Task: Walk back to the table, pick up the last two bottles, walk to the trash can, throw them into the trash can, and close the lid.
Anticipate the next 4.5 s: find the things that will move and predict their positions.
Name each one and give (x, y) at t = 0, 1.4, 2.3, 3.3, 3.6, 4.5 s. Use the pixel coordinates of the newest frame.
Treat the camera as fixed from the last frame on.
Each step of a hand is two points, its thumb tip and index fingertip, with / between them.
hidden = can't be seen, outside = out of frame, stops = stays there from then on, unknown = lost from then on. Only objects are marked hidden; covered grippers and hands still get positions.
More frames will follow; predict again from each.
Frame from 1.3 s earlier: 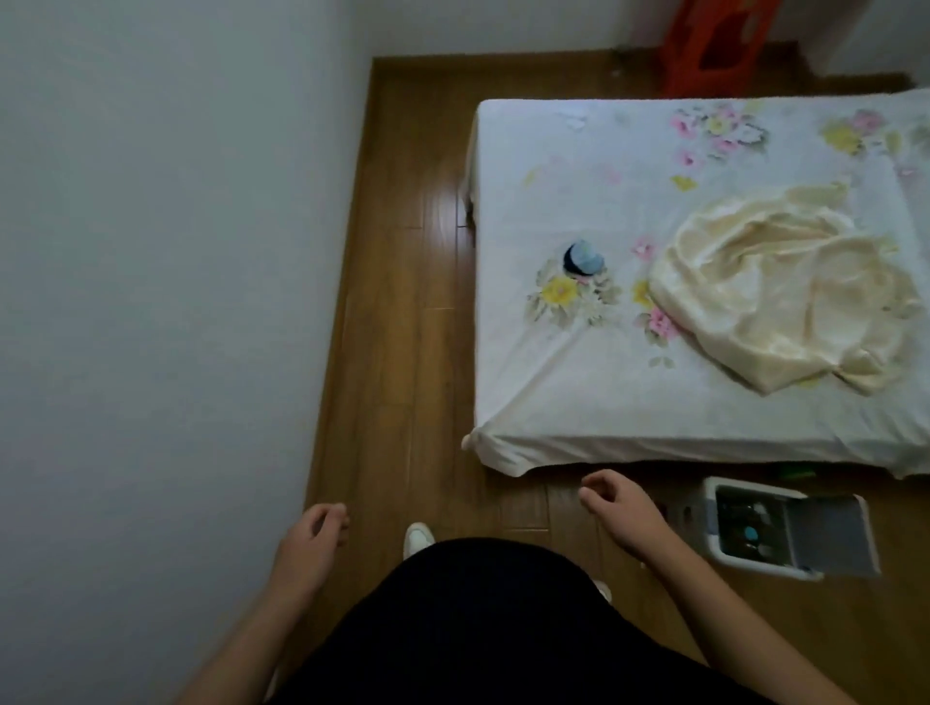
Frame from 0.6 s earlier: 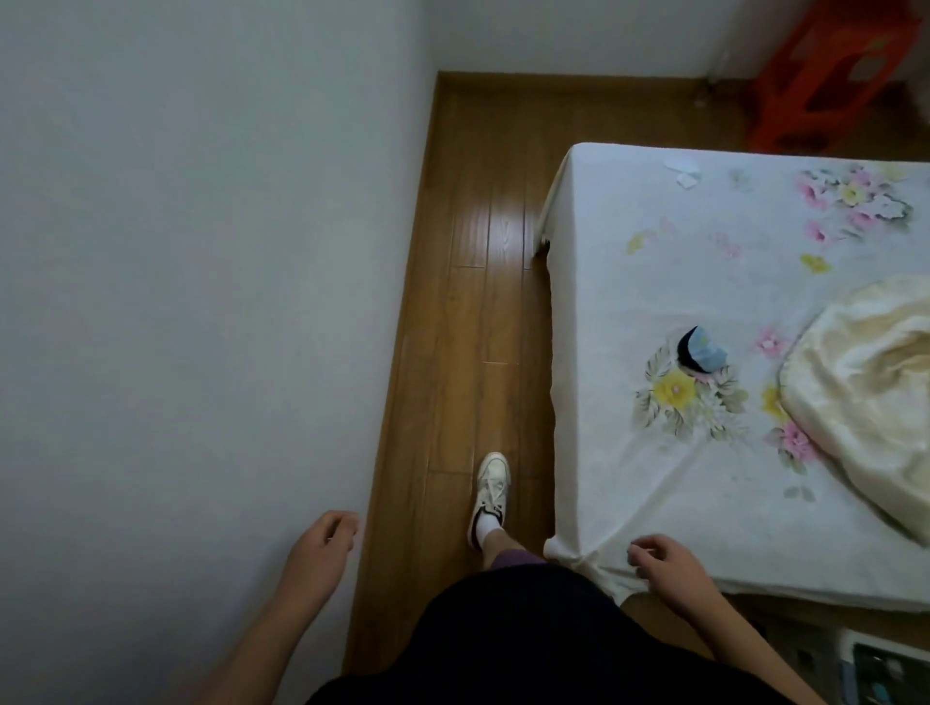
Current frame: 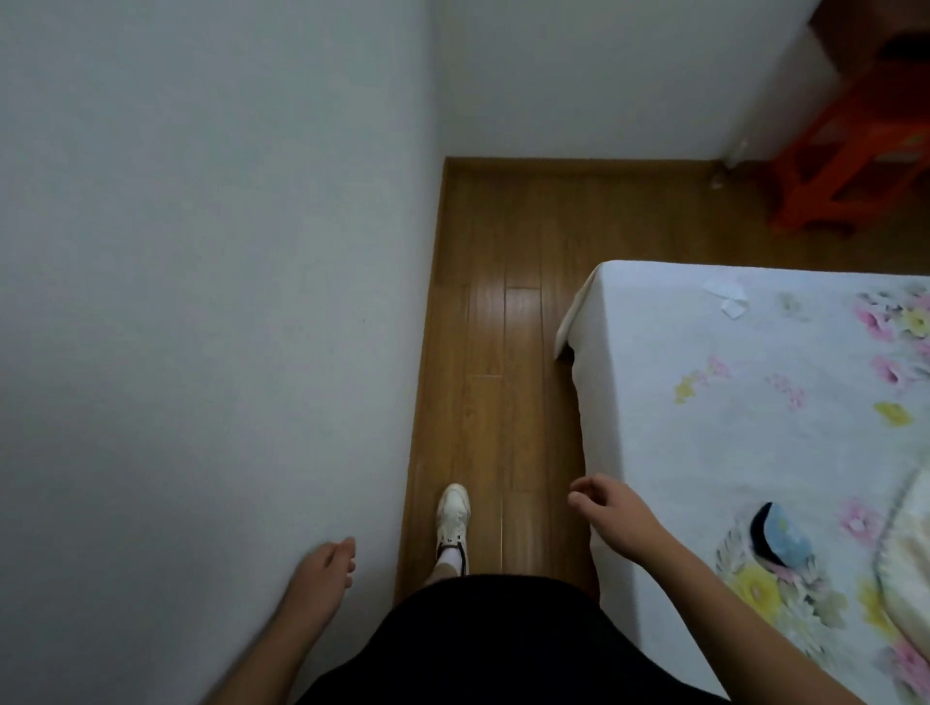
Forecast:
left hand: (349, 543)/(358, 566) (443, 164)/(443, 177) (594, 22)/(588, 35) (822, 35)/(807, 40) (892, 35)/(884, 40) outside
right hand: (568, 492)/(567, 489) (620, 168)/(619, 174) (708, 74)/(703, 81) (815, 124)/(808, 120) outside outside

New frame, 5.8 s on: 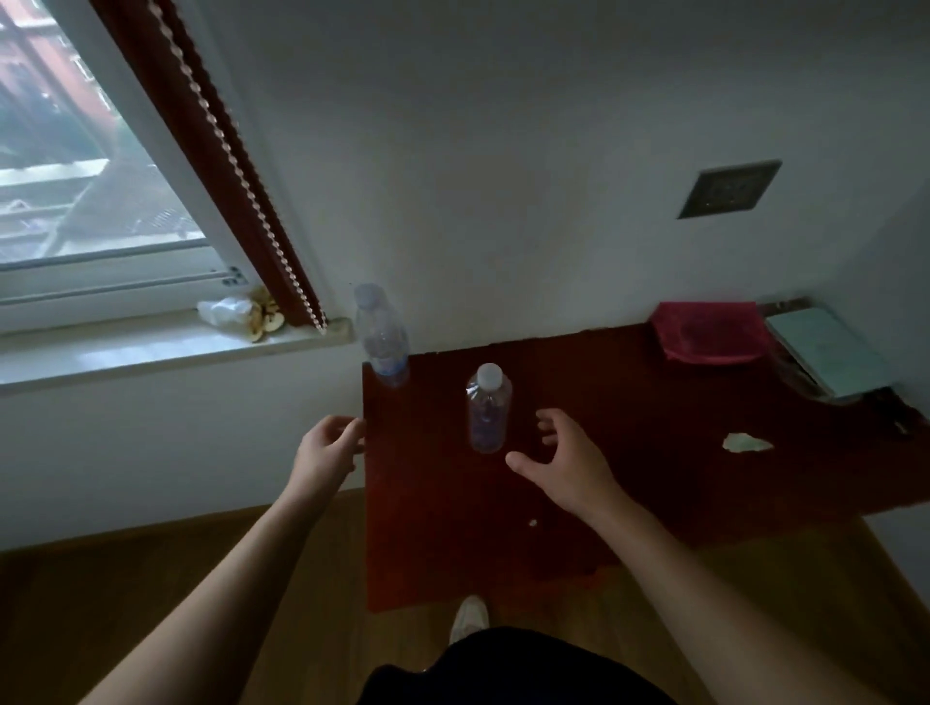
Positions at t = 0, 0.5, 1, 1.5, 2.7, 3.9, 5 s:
clear plastic bottle with purple label and white cap: (488, 410) (483, 405) (516, 394) (551, 413) outside outside outside
clear plastic bottle with blue label: (382, 337) (382, 337) (374, 336) (399, 360) outside outside hidden
left hand: (362, 419)/(365, 425) (352, 389)/(350, 391) (395, 352)/(368, 348) (425, 369)/(399, 358) outside outside unknown
right hand: (508, 455)/(536, 412) (458, 404)/(484, 374) (491, 388)/(512, 353) (533, 402)/(550, 372) outside outside outside

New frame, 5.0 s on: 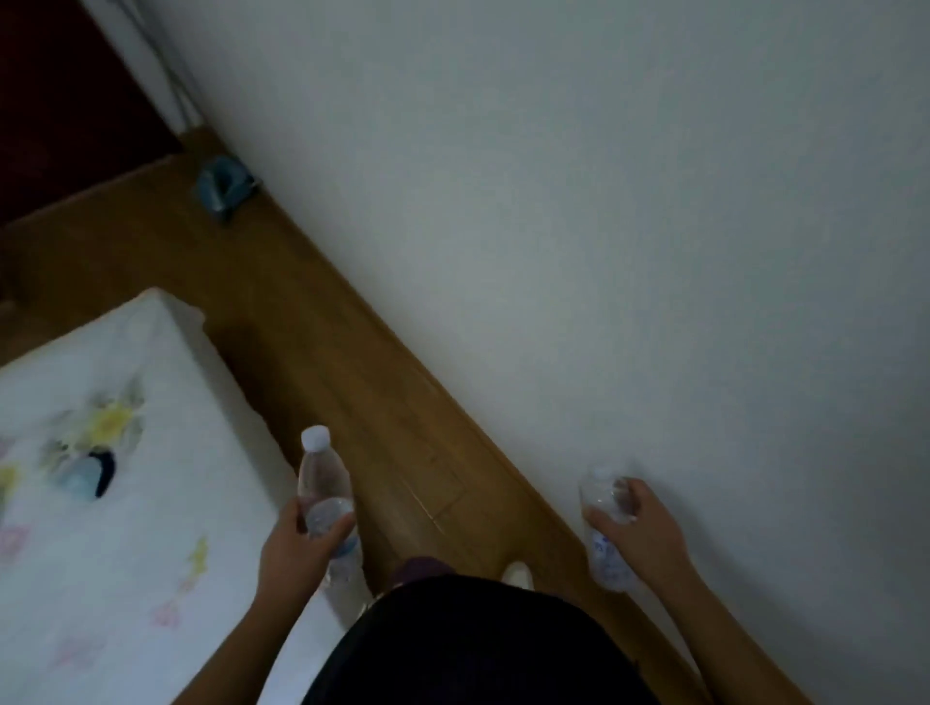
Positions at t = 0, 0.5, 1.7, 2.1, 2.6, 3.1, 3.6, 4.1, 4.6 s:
clear plastic bottle with purple label and white cap: (607, 529) (383, 368) (113, 150) (137, 131) (97, 88) outside outside outside outside
clear plastic bottle with blue label: (328, 504) (165, 561) (6, 322) outside outside outside outside outside outside
left hand: (352, 517)/(325, 506) (193, 549)/(164, 574) (34, 315)/(10, 336) outside outside outside outside outside outside
right hand: (584, 511)/(607, 487) (368, 373)/(379, 349) (103, 158)/(118, 153) (135, 141)/(145, 132) (93, 96)/(106, 91) outside outside outside outside

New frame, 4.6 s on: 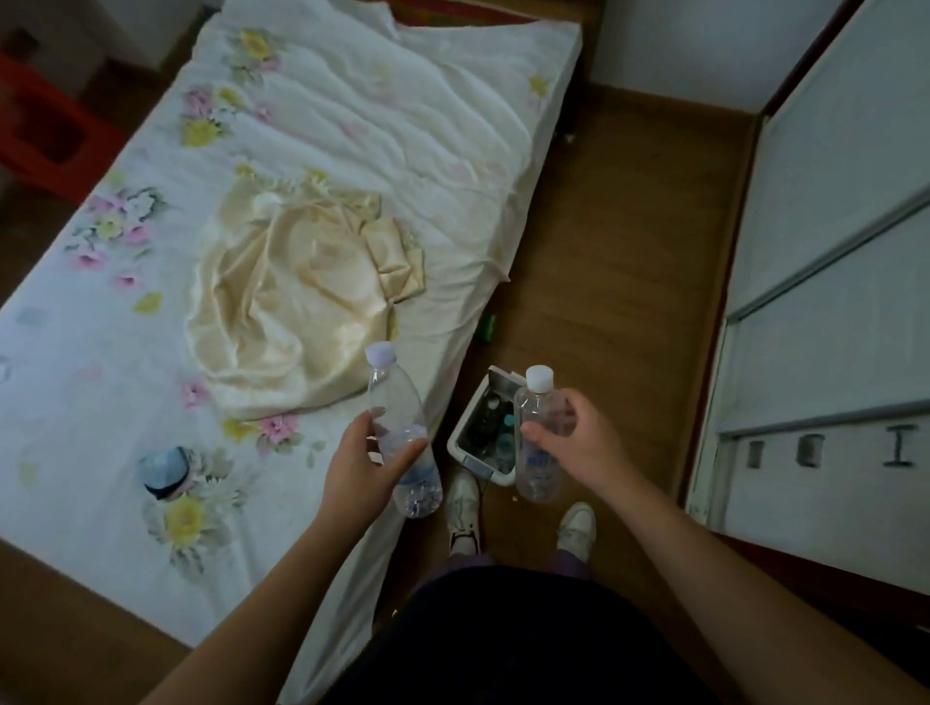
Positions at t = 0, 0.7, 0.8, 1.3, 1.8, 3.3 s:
clear plastic bottle with purple label and white cap: (539, 435) (502, 419) (502, 418) (499, 436) (505, 436) hidden
clear plastic bottle with blue label: (401, 432) (453, 399) (466, 407) (479, 427) (492, 420) hidden
gray trash can lid: (507, 382) (507, 382) (507, 382) (507, 382) (507, 382) (506, 424)
left hand: (421, 441)/(386, 408) (461, 420)/(452, 389) (473, 425)/(466, 396) (479, 440)/(474, 418) (438, 445)/(433, 452) (403, 515)/(404, 520)
right hand: (521, 421)/(541, 390) (500, 419)/(524, 407) (499, 420)/(524, 407) (501, 439)/(515, 431) (513, 462)/(516, 460) (470, 501)/(486, 468)

